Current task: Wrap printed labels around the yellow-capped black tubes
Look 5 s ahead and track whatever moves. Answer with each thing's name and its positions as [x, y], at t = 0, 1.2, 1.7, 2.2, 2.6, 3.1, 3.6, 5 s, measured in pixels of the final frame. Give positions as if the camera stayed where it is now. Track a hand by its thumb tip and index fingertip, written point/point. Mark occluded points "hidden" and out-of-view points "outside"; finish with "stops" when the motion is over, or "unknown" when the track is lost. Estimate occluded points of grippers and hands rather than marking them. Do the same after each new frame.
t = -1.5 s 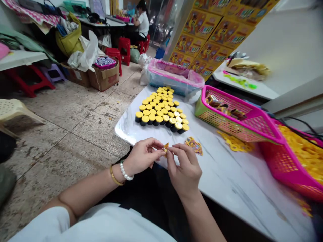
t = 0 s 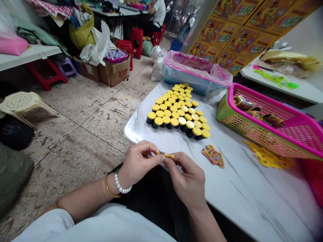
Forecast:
yellow printed label sleeve: [166, 155] [178, 163] [189, 163] [178, 162] [175, 160] [164, 151] [159, 153] [169, 147]
yellow-capped black tube: [174, 124] [174, 124] [174, 124] [174, 124] [174, 124] [174, 124] [173, 124] [184, 150]
left hand: [165, 156]/[160, 155] [175, 159]/[171, 160] [177, 163]/[177, 165] [173, 155]/[172, 159] [170, 157]/[169, 162] [165, 152]/[163, 155] [161, 151]/[152, 156] [167, 143]/[164, 146]
right hand: [166, 156]/[165, 160] [192, 149]/[193, 143] [190, 158]/[185, 169] [179, 161]/[176, 166] [177, 159]/[174, 164] [167, 154]/[164, 158] [176, 128]/[174, 120] [181, 150]/[184, 144]

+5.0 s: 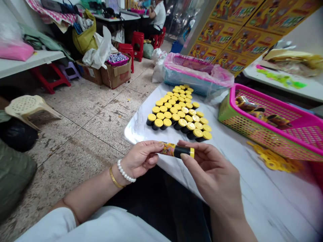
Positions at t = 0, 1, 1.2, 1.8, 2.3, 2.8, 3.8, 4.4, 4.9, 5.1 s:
yellow printed label sleeve: [168, 149] [237, 144] [228, 139] [225, 131] [228, 134] [225, 138] [216, 138] hidden hidden hidden
yellow-capped black tube: [184, 152] [241, 146] [234, 143] [229, 134] [231, 137] [225, 141] [217, 140] hidden hidden hidden
yellow printed label sleeve: hidden hidden hidden hidden hidden hidden hidden [212, 155] [214, 155] [204, 156]
left hand: [166, 145]/[164, 148] [257, 158]/[249, 147] [247, 146]/[238, 144] [244, 134]/[229, 131] [245, 127]/[217, 139] [237, 128]/[218, 146] [226, 124]/[215, 146] [231, 145]/[217, 150] [208, 159]/[198, 157] [204, 159]/[195, 159]
right hand: [181, 152]/[184, 146] [253, 153]/[263, 141] [241, 152]/[247, 141] [228, 144]/[241, 136] [237, 140]/[236, 131] [235, 143]/[237, 142] [221, 141]/[226, 135] [218, 155]/[214, 156] [217, 162]/[215, 163] [201, 165]/[205, 164]

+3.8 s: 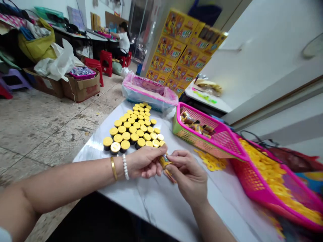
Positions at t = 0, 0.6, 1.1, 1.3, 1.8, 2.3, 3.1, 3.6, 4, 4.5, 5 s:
yellow printed label sleeve: hidden [168, 173] [165, 179] [153, 187] [160, 209] [139, 220] [105, 193] [90, 193] [88, 182] [101, 181] [106, 189]
yellow-capped black tube: [125, 147] [125, 147] [125, 147] [125, 147] [125, 147] [125, 147] [125, 147] [125, 147] [127, 155] [118, 178] [119, 189]
left hand: [170, 145]/[165, 168] [174, 168]/[165, 173] [157, 189]/[152, 184] [151, 192]/[147, 190] [146, 222]/[144, 225] [130, 218]/[134, 222] [99, 205]/[91, 192] [91, 195]/[92, 199] [85, 182]/[85, 185] [100, 179]/[99, 180] [99, 185]/[106, 180]
right hand: [169, 163]/[170, 158] [172, 173]/[171, 173] [167, 186]/[166, 188] [151, 198]/[154, 197] [166, 202]/[160, 210] [148, 211]/[145, 227] [113, 198]/[115, 198] [120, 156]/[122, 155] [124, 156]/[129, 149] [114, 183]/[122, 173] [116, 196]/[123, 186]

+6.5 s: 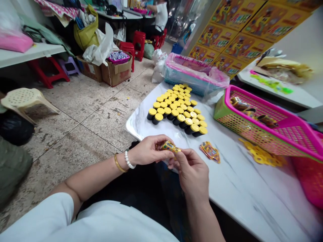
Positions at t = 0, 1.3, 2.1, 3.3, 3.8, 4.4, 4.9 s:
yellow printed label sleeve: [169, 146] [200, 137] [193, 146] hidden hidden hidden hidden
yellow-capped black tube: [172, 148] [204, 137] [197, 147] hidden hidden hidden hidden
yellow printed label sleeve: hidden hidden hidden hidden hidden [207, 145] [186, 147]
left hand: [182, 154]/[175, 150] [191, 140]/[186, 149] [195, 143]/[182, 146] [190, 144]/[180, 149] [193, 150]/[180, 152] [193, 146]/[181, 151] [193, 143]/[180, 149]
right hand: [175, 150]/[175, 153] [196, 140]/[198, 136] [189, 150]/[190, 142] [227, 133]/[225, 129] [208, 145]/[207, 147] [214, 143]/[213, 149] [185, 150]/[192, 142]

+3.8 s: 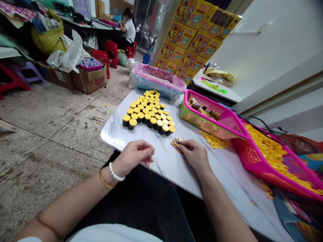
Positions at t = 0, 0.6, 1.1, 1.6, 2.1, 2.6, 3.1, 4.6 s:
yellow printed label sleeve: hidden [176, 141] [157, 148] [149, 151] [143, 153] [136, 153] [133, 152] [121, 141]
left hand: [160, 149]/[153, 153] [159, 146]/[153, 152] [160, 143]/[152, 150] [141, 142]/[135, 151] [136, 154]/[136, 158] [129, 155]/[129, 152] [129, 154]/[128, 153] [120, 137]/[119, 142]
right hand: [176, 142]/[177, 143] [180, 139]/[181, 144] [156, 150]/[161, 142] [149, 147]/[149, 156] [145, 152]/[141, 158] [137, 154]/[135, 160] [134, 154]/[133, 158] [130, 126]/[134, 127]

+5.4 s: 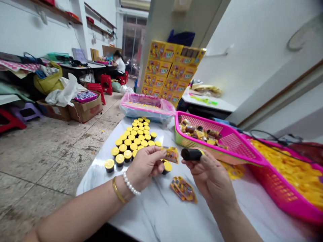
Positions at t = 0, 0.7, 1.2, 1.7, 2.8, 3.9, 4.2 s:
yellow printed label sleeve: [171, 155] [170, 155] [168, 156] [167, 160] [165, 161] [167, 168] [169, 167]
yellow-capped black tube: [192, 155] [185, 157] [183, 161] [184, 164] [167, 163] [170, 171] [171, 169]
left hand: [171, 151]/[163, 155] [171, 151]/[165, 157] [167, 151]/[164, 156] [167, 153]/[166, 156] [179, 163]/[172, 160] [172, 152]/[169, 168] [175, 155]/[167, 171]
right hand: [198, 154]/[192, 151] [189, 156]/[185, 152] [183, 163]/[187, 158] [190, 160]/[185, 155] [172, 170]/[172, 162] [171, 173]/[171, 164] [171, 174]/[172, 161]

